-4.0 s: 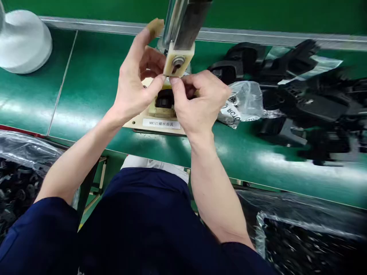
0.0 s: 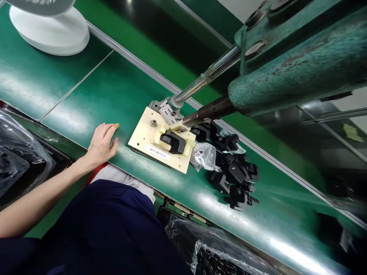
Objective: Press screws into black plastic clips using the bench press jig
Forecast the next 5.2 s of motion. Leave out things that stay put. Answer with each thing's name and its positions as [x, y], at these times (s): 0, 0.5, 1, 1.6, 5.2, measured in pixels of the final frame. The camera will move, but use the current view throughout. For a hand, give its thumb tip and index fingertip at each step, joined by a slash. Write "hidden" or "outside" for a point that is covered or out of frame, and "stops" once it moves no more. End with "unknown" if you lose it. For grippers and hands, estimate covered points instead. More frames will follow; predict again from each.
black plastic clip with metal screw: [174, 142] [176, 141] [161, 174] [161, 187] hidden
left hand: [115, 137]/[120, 126] [113, 135]/[118, 126] [154, 181]/[166, 155] [156, 194]/[161, 153] outside

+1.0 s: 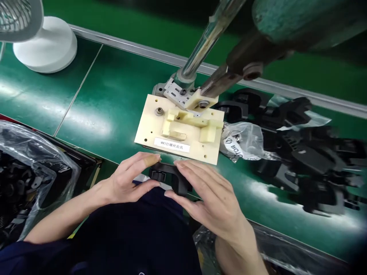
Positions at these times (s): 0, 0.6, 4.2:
black plastic clip with metal screw: [171, 176] [173, 193] hidden
left hand: [161, 186]/[163, 155] [163, 204]/[158, 152] [43, 187]/[37, 188]
right hand: [168, 186]/[171, 166] [167, 203]/[181, 184] unknown

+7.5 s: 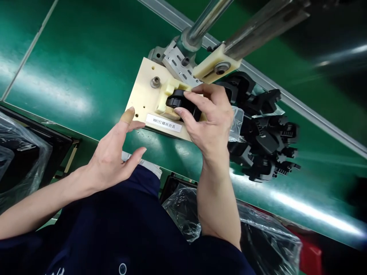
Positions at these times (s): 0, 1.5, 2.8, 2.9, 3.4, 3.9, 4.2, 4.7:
tiny metal fastener: hidden [243, 129] [177, 159] [177, 158] [171, 157] [168, 153] [171, 138] [196, 83]
left hand: [148, 148]/[143, 105] [164, 149]/[194, 125] [179, 153]/[175, 133] [178, 154]/[176, 133] [170, 153]/[173, 134] [165, 153]/[176, 131] [170, 138]/[183, 116] [204, 86]/[209, 43]
right hand: [174, 106]/[179, 93] [245, 130]/[243, 128] [178, 160]/[178, 164] [176, 159]/[177, 165] [172, 158]/[168, 164] [169, 152]/[169, 156] [172, 137]/[171, 140] [197, 87]/[189, 88]

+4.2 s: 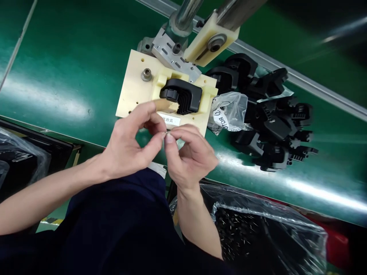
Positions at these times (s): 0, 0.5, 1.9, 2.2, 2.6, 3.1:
tiny metal fastener: [167, 132] [189, 69] [196, 63] stops
left hand: [165, 132]/[177, 106] [196, 69]/[197, 19] [210, 63]/outside [203, 63]/outside [211, 69]/outside [216, 60]/outside
right hand: [169, 131]/[167, 135] [190, 73]/[181, 76] [202, 61]/[193, 78] [200, 61]/[193, 76] [194, 62]/[195, 80] [196, 60]/[193, 77]

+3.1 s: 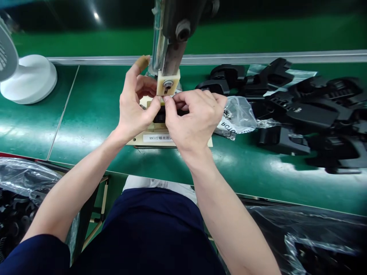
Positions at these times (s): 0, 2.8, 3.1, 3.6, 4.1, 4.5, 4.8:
black ribbed plastic clip: [162, 115] [162, 115] [162, 115] [162, 115] [162, 115] [168, 119] [182, 130]
small black knob with screw: [160, 120] [160, 120] [160, 120] [160, 120] [160, 120] [162, 121] [174, 133]
left hand: [172, 95]/[150, 57] [155, 105]/[136, 75] [124, 112]/[114, 89] [112, 150]/[113, 140] [116, 150]/[118, 143] stops

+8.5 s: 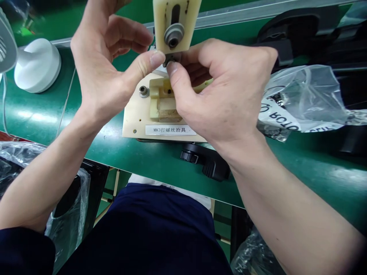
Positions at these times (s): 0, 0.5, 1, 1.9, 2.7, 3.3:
left hand: [153, 99]/outside [151, 106]/outside [160, 95]/outside [157, 69]/outside [164, 81]/[134, 0] [166, 72]/[143, 2]
right hand: [173, 65]/[167, 68] [177, 71]/[171, 75] [176, 75]/[170, 80] [179, 78]/[171, 92] [179, 67]/[179, 69] [182, 70]/[179, 72]

